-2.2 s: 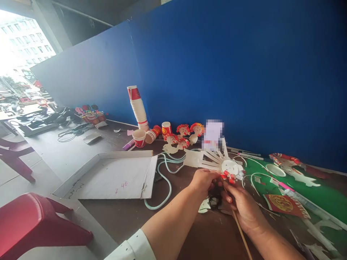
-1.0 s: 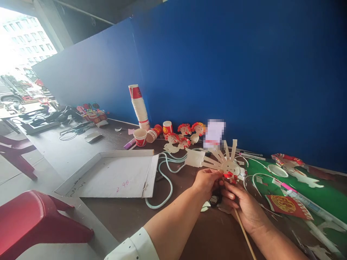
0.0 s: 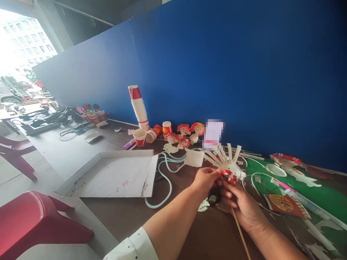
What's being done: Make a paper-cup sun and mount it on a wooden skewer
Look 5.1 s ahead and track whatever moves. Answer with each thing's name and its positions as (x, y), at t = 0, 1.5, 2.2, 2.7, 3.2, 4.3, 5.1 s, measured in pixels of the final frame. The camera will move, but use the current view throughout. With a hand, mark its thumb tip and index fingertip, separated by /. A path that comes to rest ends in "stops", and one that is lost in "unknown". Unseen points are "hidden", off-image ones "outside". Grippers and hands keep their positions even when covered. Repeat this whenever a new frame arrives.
red and white paper-cup sun: (228, 166) (230, 166) (231, 167) (231, 167) (233, 169) (237, 169) (238, 170)
left hand: (225, 169)/(221, 174) (216, 171)/(219, 170) (221, 173)/(224, 175) (220, 173)/(220, 175) (217, 173)/(216, 174) (217, 171)/(216, 173) (221, 172)/(217, 174)

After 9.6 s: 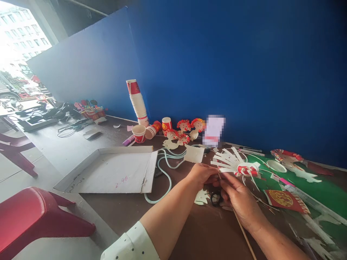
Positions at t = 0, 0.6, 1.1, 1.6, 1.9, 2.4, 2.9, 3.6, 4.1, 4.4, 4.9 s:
right hand: (219, 179)/(215, 170) (220, 178)/(215, 170) (219, 178)/(213, 173) (219, 178)/(213, 174) (219, 178)/(213, 176) (219, 177)/(213, 174) (221, 177)/(217, 173) (220, 178)/(216, 178) (221, 177)/(217, 173) stops

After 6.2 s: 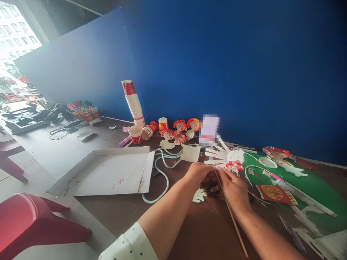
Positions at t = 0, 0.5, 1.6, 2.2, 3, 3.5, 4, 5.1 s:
wooden skewer: (231, 212) (233, 213) (231, 208) (230, 209) (230, 208) (227, 207) (227, 208) (224, 210)

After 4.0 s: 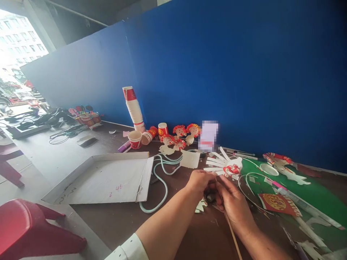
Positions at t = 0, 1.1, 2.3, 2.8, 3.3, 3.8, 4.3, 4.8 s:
right hand: (216, 181)/(215, 174) (215, 180)/(214, 174) (214, 180)/(213, 174) (216, 179)/(214, 178) (219, 179)/(216, 173) (215, 180)/(211, 176) (215, 180)/(212, 175) (214, 180)/(213, 181)

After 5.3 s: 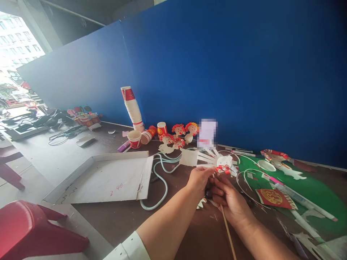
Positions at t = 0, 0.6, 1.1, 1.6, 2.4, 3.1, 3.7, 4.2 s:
left hand: (217, 165)/(213, 173) (218, 169)/(215, 173) (222, 169)/(220, 173) (217, 170)/(216, 173) (216, 169)/(217, 172) (213, 162)/(216, 172) (204, 162)/(202, 165) (204, 165)/(203, 165)
right hand: (214, 179)/(215, 174) (214, 178)/(216, 175) (213, 178)/(213, 175) (213, 177)/(213, 181) (212, 178)/(213, 179) (217, 177)/(219, 176) (221, 178)/(224, 176) (215, 179)/(216, 177)

